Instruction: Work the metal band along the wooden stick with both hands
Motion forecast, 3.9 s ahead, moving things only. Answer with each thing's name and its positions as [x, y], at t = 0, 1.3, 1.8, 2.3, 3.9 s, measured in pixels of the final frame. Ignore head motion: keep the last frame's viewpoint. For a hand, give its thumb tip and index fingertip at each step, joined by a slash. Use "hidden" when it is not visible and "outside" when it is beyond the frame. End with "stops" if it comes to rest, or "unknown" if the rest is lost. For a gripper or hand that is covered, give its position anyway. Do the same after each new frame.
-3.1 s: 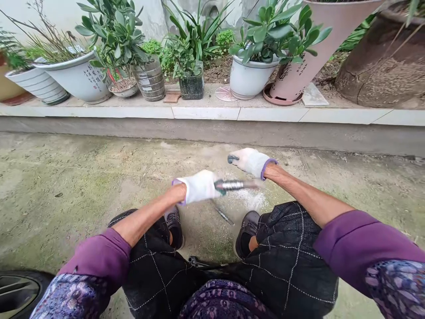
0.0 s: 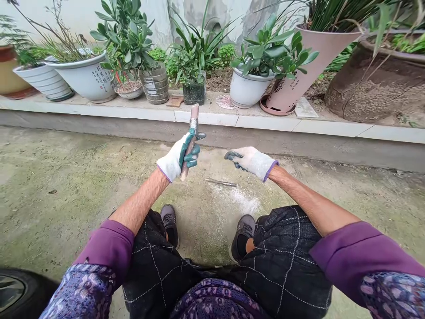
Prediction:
thick wooden stick wound with metal band: [190, 142] [182, 143] [211, 176] [234, 185] [206, 184]
thin short stick with metal band: [221, 183] [212, 189] [214, 196] hidden [224, 195]
left hand: [196, 130]/[206, 137] [189, 155]/[188, 149] [205, 181]/[204, 181] [237, 209]/[235, 207] [196, 186]/[196, 187]
right hand: [230, 159]/[225, 160] [233, 165]/[226, 166] [231, 154]/[228, 155] [222, 154]/[220, 155] [222, 172]/[218, 175]

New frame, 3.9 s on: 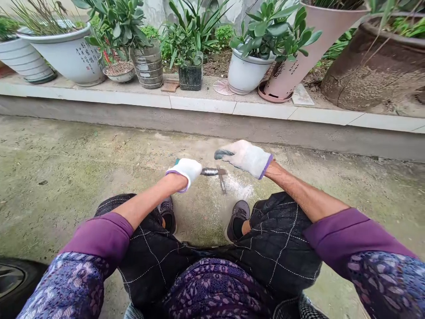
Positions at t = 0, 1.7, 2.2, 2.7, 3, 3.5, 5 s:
thick wooden stick wound with metal band: [203, 171] [198, 136] [195, 158] [205, 151] [196, 158] [204, 141] [90, 133]
thin short stick with metal band: [222, 181] [222, 179] [220, 174] [221, 178] [219, 182] [215, 175] [253, 181]
left hand: [193, 174]/[194, 174] [206, 150]/[202, 151] [191, 164]/[191, 163] [203, 157]/[203, 156] [187, 159]/[188, 159] [206, 154]/[207, 147] [92, 119]/[103, 129]
right hand: [221, 158]/[216, 161] [214, 157]/[212, 160] [218, 156]/[214, 158] [214, 161]/[213, 164] [209, 168]/[209, 170] [218, 153]/[211, 155] [264, 143]/[259, 142]

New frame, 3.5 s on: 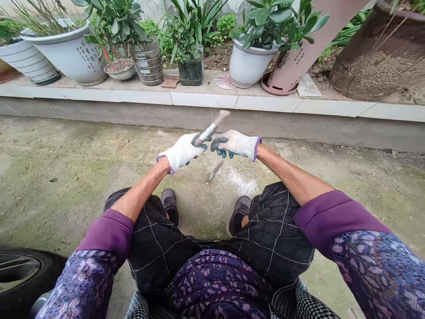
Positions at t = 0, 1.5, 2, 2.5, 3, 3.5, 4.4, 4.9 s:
thick wooden stick wound with metal band: [203, 136] [92, 132] [179, 126] [183, 128] [188, 124] [203, 131] [197, 135] [196, 152]
thin short stick with metal band: [215, 171] [252, 177] stops
left hand: [206, 150]/[207, 143] [93, 118]/[104, 127] [183, 112]/[191, 127] [184, 114]/[196, 129] [201, 134]/[201, 125] [208, 145]/[207, 136] [205, 135]/[207, 138] [191, 156]/[191, 156]
right hand: [218, 149]/[211, 151] [265, 137]/[261, 136] [216, 134]/[211, 132] [202, 142]/[198, 144] [214, 131]/[213, 134] [208, 128]/[210, 129] [205, 151]/[205, 151] [213, 151]/[209, 156]

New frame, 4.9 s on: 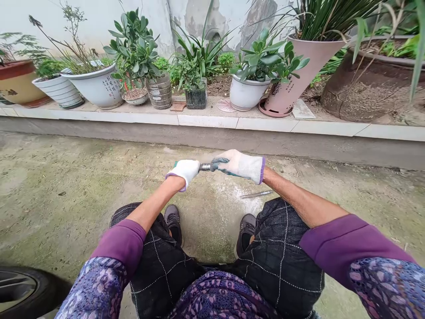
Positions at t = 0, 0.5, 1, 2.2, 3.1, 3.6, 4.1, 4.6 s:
thick wooden stick wound with metal band: [201, 167] [208, 155] [215, 179] [214, 168] [210, 162] [216, 183] [194, 141] [218, 150]
left hand: [197, 172]/[197, 171] [206, 163]/[206, 160] [209, 183]/[210, 182] [212, 172]/[211, 172] [209, 169]/[209, 168] [207, 183]/[209, 184] [206, 146]/[210, 139] [221, 163]/[221, 155]
right hand: [217, 167]/[214, 172] [226, 166]/[224, 170] [229, 164]/[227, 168] [226, 174]/[228, 175] [225, 173]/[225, 176] unknown

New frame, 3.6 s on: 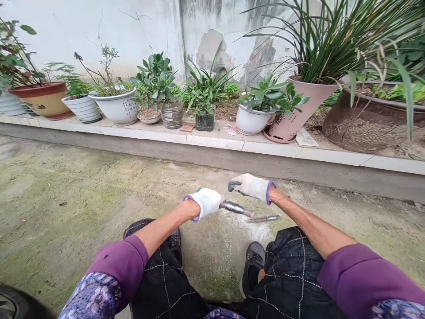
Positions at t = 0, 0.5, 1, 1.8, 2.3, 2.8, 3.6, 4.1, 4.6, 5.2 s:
thick wooden stick wound with metal band: [224, 205] [207, 162] [229, 172] [215, 172] [221, 208] [207, 179] [223, 187] [220, 209] [207, 192] [211, 159]
thin short stick with metal band: [263, 219] [263, 219] [263, 219] [263, 219] [263, 219] [263, 219] [263, 219] [224, 222] stops
left hand: [215, 204]/[217, 205] [218, 169]/[221, 161] [232, 186]/[231, 177] [219, 184]/[220, 171] [211, 209]/[216, 206] [205, 184]/[204, 181] [221, 197]/[220, 197] [207, 208]/[209, 208] [202, 193]/[202, 193] [218, 170]/[216, 171]

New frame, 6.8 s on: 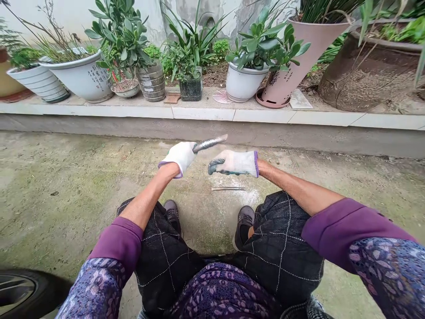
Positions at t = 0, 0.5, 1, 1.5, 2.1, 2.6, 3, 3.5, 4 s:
thick wooden stick wound with metal band: [199, 146] [212, 164] [200, 150] [204, 145] [209, 163] [212, 152] [206, 158] [204, 163] [206, 138]
thin short stick with metal band: [228, 189] [220, 200] [220, 198] [219, 199] [214, 194] [220, 196] [215, 182] [224, 197] [228, 184]
left hand: [200, 154]/[199, 156] [206, 167]/[205, 167] [196, 155]/[196, 155] [204, 153]/[204, 153] [200, 163]/[201, 163] [209, 160]/[208, 160] [194, 159]/[197, 160] [196, 164]/[198, 166] [208, 148]/[203, 135]
right hand: [215, 169]/[212, 174] [227, 153]/[222, 156] [212, 164]/[209, 167] [219, 159]/[216, 163] [220, 148]/[217, 152] [219, 156]/[214, 158] [217, 157]/[212, 159] [225, 153]/[221, 155] [226, 144]/[220, 141]

